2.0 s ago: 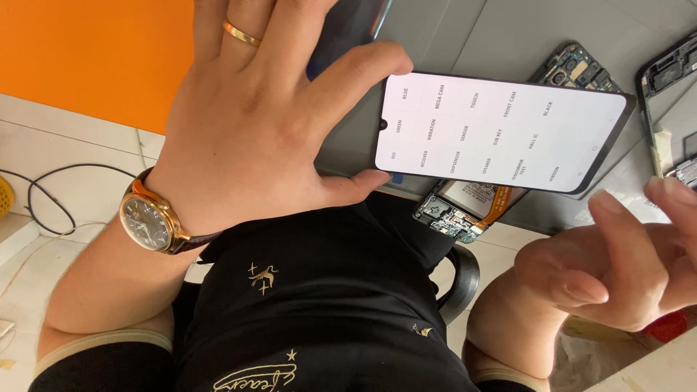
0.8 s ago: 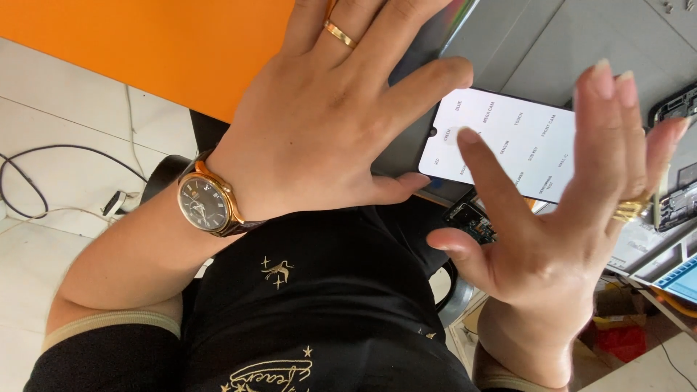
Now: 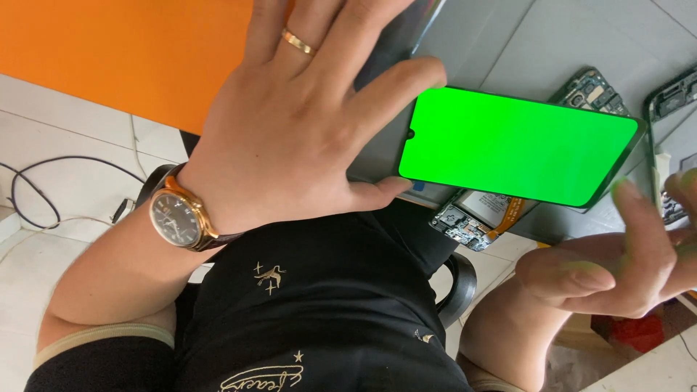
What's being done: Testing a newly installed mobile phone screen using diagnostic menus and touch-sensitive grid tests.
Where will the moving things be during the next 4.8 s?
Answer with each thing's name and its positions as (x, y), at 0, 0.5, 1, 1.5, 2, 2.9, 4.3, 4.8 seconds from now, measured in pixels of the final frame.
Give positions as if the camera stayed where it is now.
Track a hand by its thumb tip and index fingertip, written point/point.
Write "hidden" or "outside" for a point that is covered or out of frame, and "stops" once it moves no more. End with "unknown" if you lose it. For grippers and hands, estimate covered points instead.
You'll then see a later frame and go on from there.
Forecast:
phone display panel: (514, 147) (517, 145) (508, 146) (500, 145) (509, 144) stops
left hand: (405, 178)/(424, 71) (400, 165)/(418, 71) (398, 177)/(423, 66) (396, 179)/(413, 73) (399, 177)/(416, 70) (397, 182)/(414, 75) (393, 176)/(414, 74) (391, 174)/(414, 75)
right hand: (607, 268)/(633, 185) (589, 279)/(578, 185) (421, 260)/(444, 107) (405, 234)/(433, 101) unknown

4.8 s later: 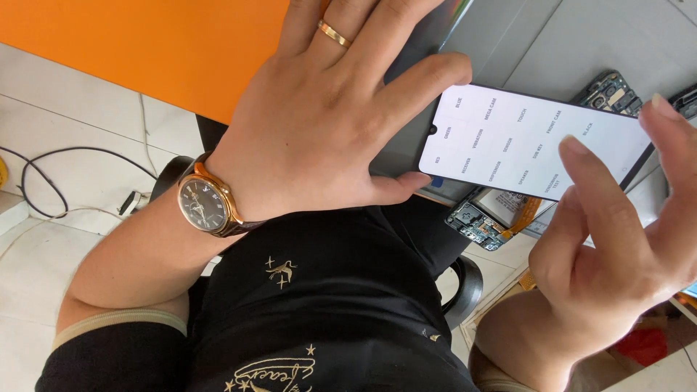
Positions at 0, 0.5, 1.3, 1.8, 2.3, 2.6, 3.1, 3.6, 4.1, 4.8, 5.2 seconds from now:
phone display panel: (534, 146) (532, 145) (529, 141) (527, 143) (529, 145) (528, 145) (531, 144) (536, 144) (538, 142) (547, 139) (546, 140)
left hand: (409, 172)/(442, 74) (411, 175)/(440, 74) (419, 178)/(456, 56) (421, 177)/(460, 54) (429, 172)/(477, 42) (424, 175)/(478, 54) (403, 167)/(474, 68) (420, 173)/(462, 71) (420, 166)/(461, 73) (411, 156)/(462, 68) (414, 156)/(463, 67)
right hand: (607, 182)/(563, 152) (595, 188)/(525, 123) (509, 115)/(451, 79) (501, 162)/(438, 149) (492, 178)/(429, 177) (519, 194)/(440, 182) (467, 182)/(425, 188) (504, 196)/(442, 181) (568, 206)/(510, 187) (640, 228)/(600, 204) (659, 231)/(616, 201)

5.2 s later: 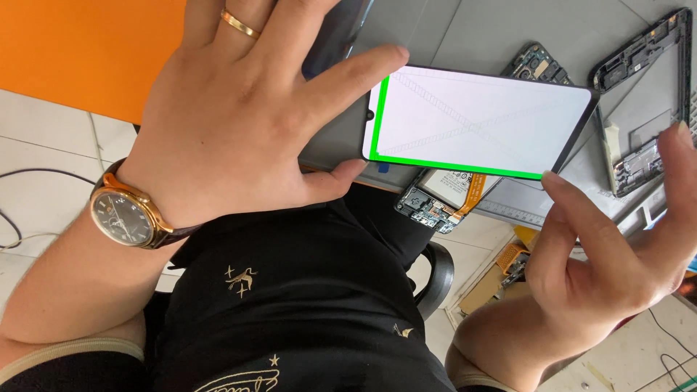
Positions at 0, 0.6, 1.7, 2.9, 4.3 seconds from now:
left hand: (354, 149)/(384, 53) (352, 151)/(379, 58) (355, 155)/(380, 58) (355, 155)/(353, 54) (353, 147)/(363, 88)
right hand: (593, 203)/(551, 177) (618, 154)/(580, 122) (546, 112)/(495, 87) (447, 102)/(381, 66) (550, 131)/(513, 81)

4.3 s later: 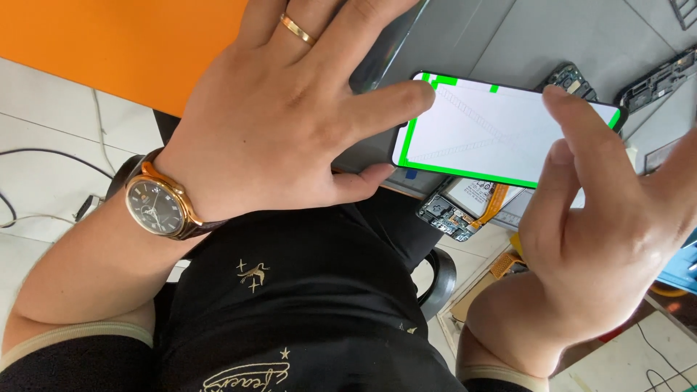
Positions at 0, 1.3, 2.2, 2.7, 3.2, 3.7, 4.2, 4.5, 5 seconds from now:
left hand: (382, 150)/(406, 94) (385, 151)/(419, 52) (405, 170)/(414, 56) (403, 155)/(416, 57) (405, 157)/(417, 53) (401, 158)/(417, 56) (402, 159)/(413, 57) (405, 160)/(411, 60) (402, 160)/(413, 63)
right hand: (580, 148)/(548, 97) (524, 126)/(500, 82) (553, 134)/(544, 83) (557, 145)/(551, 92) (517, 146)/(511, 90) (577, 165)/(591, 120) (608, 170)/(629, 125) (557, 171)/(584, 124) (483, 184)/(495, 141)

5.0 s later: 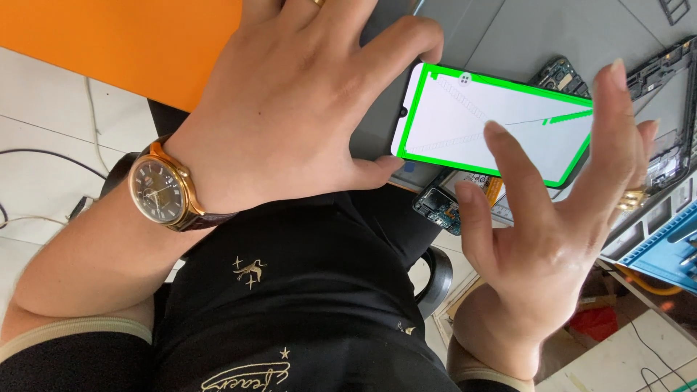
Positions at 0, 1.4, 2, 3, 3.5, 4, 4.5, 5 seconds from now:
right hand: (477, 176)/(488, 135) (504, 173)/(506, 130) (591, 157)/(610, 112) (419, 150)/(441, 96) (501, 193)/(503, 143) (558, 226)/(571, 176) (553, 215)/(557, 167) (516, 189)/(522, 129)

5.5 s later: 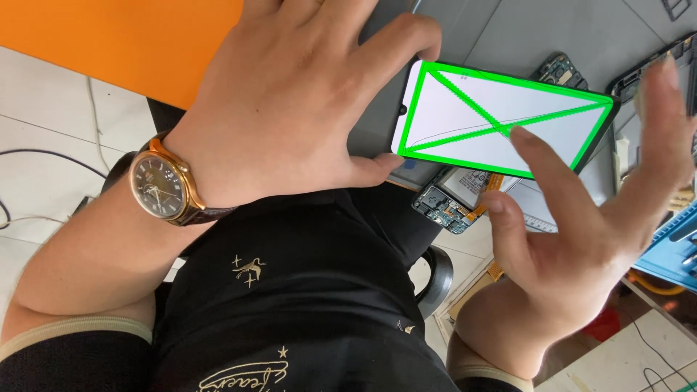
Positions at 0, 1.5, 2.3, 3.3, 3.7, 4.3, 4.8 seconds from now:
right hand: (498, 186)/(506, 134) (517, 142)/(476, 114) (572, 157)/(534, 119) (462, 116)/(409, 94) (458, 107)/(410, 94) (456, 106)/(418, 89) (453, 118)/(405, 101)

